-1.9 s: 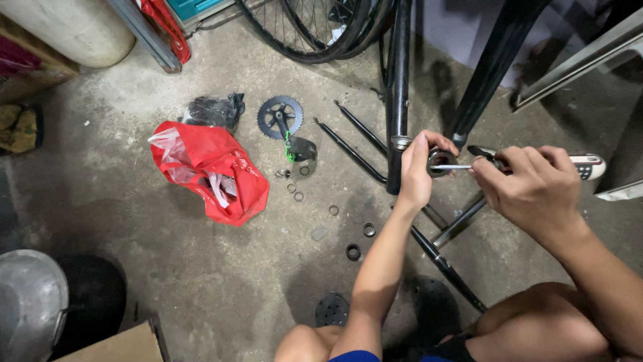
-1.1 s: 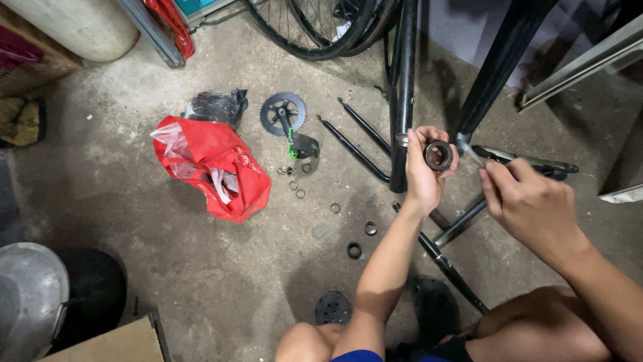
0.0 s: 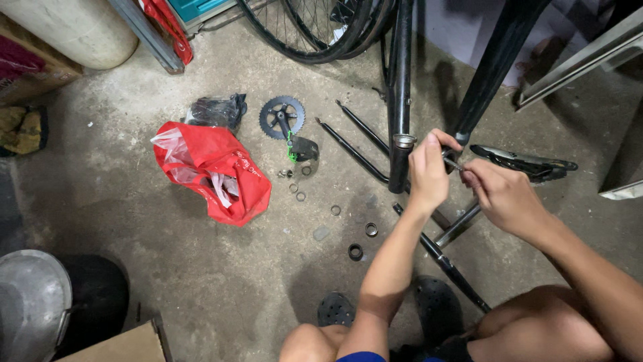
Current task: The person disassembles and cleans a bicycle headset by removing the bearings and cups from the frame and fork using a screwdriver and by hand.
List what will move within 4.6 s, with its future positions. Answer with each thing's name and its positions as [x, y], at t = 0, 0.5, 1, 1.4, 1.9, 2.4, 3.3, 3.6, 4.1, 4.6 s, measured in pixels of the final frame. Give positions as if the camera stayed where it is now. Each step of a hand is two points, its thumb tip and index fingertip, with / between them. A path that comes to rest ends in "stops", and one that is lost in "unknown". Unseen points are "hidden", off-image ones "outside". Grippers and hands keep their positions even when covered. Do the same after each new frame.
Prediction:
screwdriver with stars-and-stripes handle: [484, 191] [490, 173] [498, 174] [495, 177] [506, 194] [521, 176] [547, 157] [555, 163] [549, 168] [527, 162]
black headset cup: [448, 159] [450, 154] [445, 158] [441, 161] [435, 166] [443, 158] [443, 170] [443, 171] [441, 173] [447, 178]
left hand: [430, 136]/[453, 148] [442, 133]/[455, 122] [459, 132]/[470, 140] [457, 138]/[467, 144] [406, 137]/[424, 139] [434, 147]/[431, 140] [429, 152]/[456, 168] [423, 156]/[459, 169] [421, 156]/[455, 170] [448, 152]/[452, 168]
right hand: [466, 178]/[466, 173] [470, 164]/[472, 162] [471, 167]/[478, 168] [473, 169]/[480, 173] [487, 183]/[486, 183] [489, 180]/[492, 172] [474, 176]/[498, 173] [477, 174]/[494, 172] [475, 180]/[489, 173] [465, 179]/[483, 173]

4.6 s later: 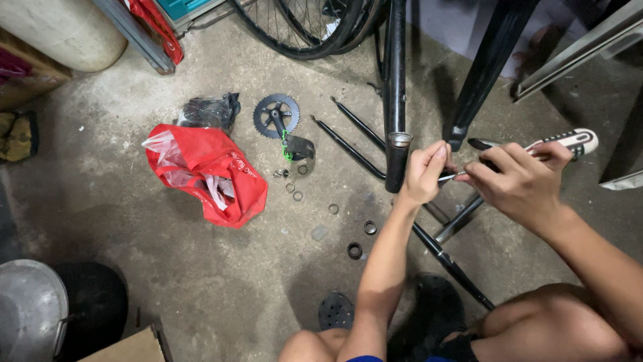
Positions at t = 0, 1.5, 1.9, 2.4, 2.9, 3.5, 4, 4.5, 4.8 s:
screwdriver with stars-and-stripes handle: [522, 159] [511, 199] [540, 203] [515, 204] [523, 212] [509, 212] [529, 187] [526, 181] [507, 196]
black headset cup: [443, 176] [441, 165] [437, 181] [436, 175] [446, 179] [444, 169] [438, 171] [443, 165] [428, 154]
left hand: [443, 149]/[448, 165] [416, 137]/[437, 153] [410, 159]/[439, 180] [427, 169]/[447, 178] [440, 171]/[457, 178] [437, 164]/[456, 161] [428, 164]/[449, 172] [436, 139]/[452, 155] [409, 148]/[418, 142]
right hand: [461, 176]/[479, 171] [511, 180]/[497, 194] [493, 209]/[504, 196] [495, 206]/[477, 180] [496, 212]/[479, 183] [478, 209]/[478, 190] [495, 191]/[486, 177] [500, 178]/[486, 170] [479, 197]/[472, 172]

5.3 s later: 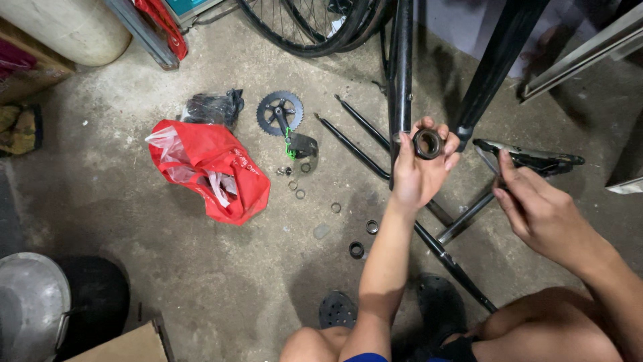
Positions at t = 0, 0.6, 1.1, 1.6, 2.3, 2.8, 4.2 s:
screwdriver with stars-and-stripes handle: [517, 193] [489, 195] [488, 196] [483, 197] [481, 197] [494, 180] [498, 176]
black headset cup: [428, 144] [447, 152] [448, 154] [444, 154] [444, 152] [452, 150] [453, 162]
left hand: [399, 131]/[429, 130] [429, 143]/[448, 134] [436, 142]/[447, 136] [433, 142]/[440, 138] [438, 140]/[443, 135] [434, 146]/[448, 142] [439, 123]/[442, 152]
right hand: [493, 195]/[494, 151] [478, 201]/[470, 169] [475, 199]/[467, 167] [471, 199]/[462, 171] [465, 195]/[462, 168] [477, 181]/[481, 153] [477, 171]/[482, 165]

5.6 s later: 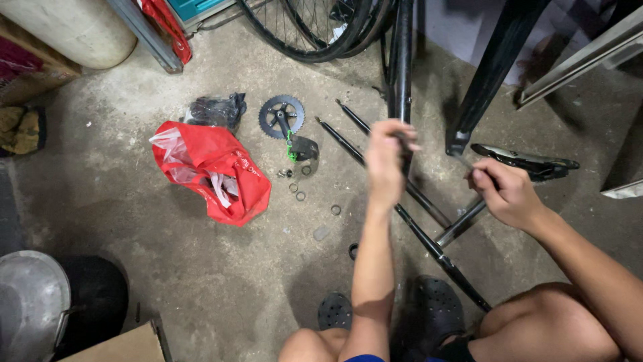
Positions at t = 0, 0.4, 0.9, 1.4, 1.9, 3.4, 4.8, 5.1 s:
screwdriver with stars-and-stripes handle: [490, 181] [475, 182] [462, 187] [477, 196] [490, 188] [504, 205] [500, 193] [507, 191]
black headset cup: [402, 144] [384, 146] [344, 190] [415, 188] [421, 178] [452, 190] [469, 187] [460, 182]
silver headset cup: hidden [401, 135] [357, 184] [447, 188] [453, 170] [463, 189] [481, 187] [473, 181]
left hand: [400, 135]/[410, 124] [408, 133]/[402, 124] [354, 179]/[356, 183] [438, 184]/[439, 180] [427, 182]/[414, 160] [462, 214]/[452, 179] [472, 210]/[465, 170] [464, 206]/[456, 163]
right hand: [475, 174]/[471, 175] [460, 175]/[457, 179] [441, 189]/[451, 188] [449, 200]/[452, 186] [461, 182]/[461, 171] [467, 205]/[470, 197] [482, 177]/[478, 192] [469, 201]/[477, 172]

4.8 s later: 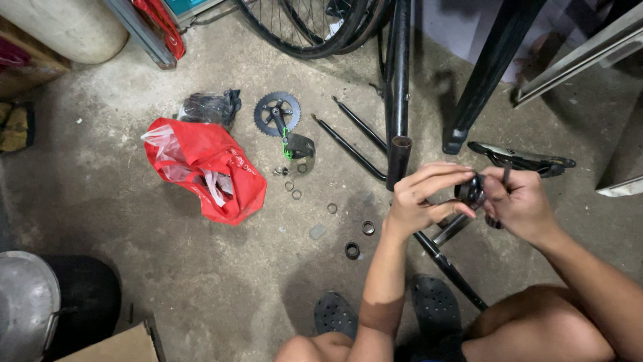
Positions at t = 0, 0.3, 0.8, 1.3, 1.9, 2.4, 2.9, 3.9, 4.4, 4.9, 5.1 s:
screwdriver with stars-and-stripes handle: [499, 195] [508, 194] [502, 195] [498, 193] [502, 194] [495, 202] [497, 200] [495, 194] [498, 209] hidden hidden
black headset cup: [469, 189] [460, 184] [472, 191] [476, 189] [478, 182] [489, 196] [478, 187] [423, 166] [440, 174] [442, 178] [451, 183]
silver headset cup: [480, 189] [473, 184] [484, 189] hidden hidden hidden hidden [460, 182] [468, 207] hidden hidden
left hand: [472, 212]/[465, 172] [464, 209]/[456, 165] [475, 216]/[470, 178] [475, 207]/[472, 185] [474, 207]/[465, 165] [481, 213]/[481, 179] [478, 209]/[465, 174] [397, 161]/[420, 149] [417, 168]/[444, 158] [427, 177]/[449, 167] [440, 183]/[456, 167]
right hand: [482, 179]/[476, 194] [469, 203]/[477, 174] [489, 183]/[474, 196] [490, 173]/[470, 183] [506, 181]/[471, 168] [520, 170]/[466, 185] [509, 196]/[472, 170] [466, 194]/[461, 169] [468, 223]/[462, 188] [421, 243]/[416, 232] [394, 247]/[390, 237]

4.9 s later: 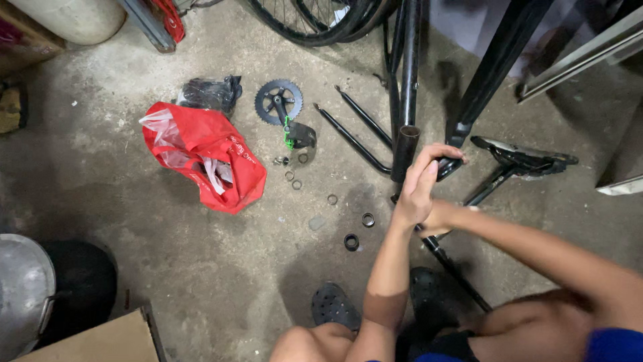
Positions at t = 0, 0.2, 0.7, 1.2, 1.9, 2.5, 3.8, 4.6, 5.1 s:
screwdriver with stars-and-stripes handle: hidden hidden hidden [498, 168] [522, 119] [529, 107] [481, 153] [480, 152] [485, 154]
black headset cup: [448, 167] [458, 172] [464, 157] [447, 98] hidden hidden [455, 84] [455, 103] [454, 98]
left hand: [434, 165]/[456, 156] [447, 172]/[464, 156] [455, 158]/[469, 140] [435, 75]/[469, 79] [451, 98]/[431, 117] [453, 90]/[431, 126] [456, 101]/[462, 61] [453, 120]/[466, 82] [460, 117]/[455, 84]
right hand: [420, 234]/[416, 223] [392, 238]/[389, 228] [431, 220]/[424, 211] [492, 169]/[495, 127] [515, 119]/[482, 110] [505, 104]/[467, 106] [483, 131]/[465, 139] [476, 134]/[463, 130] [480, 144]/[471, 120]

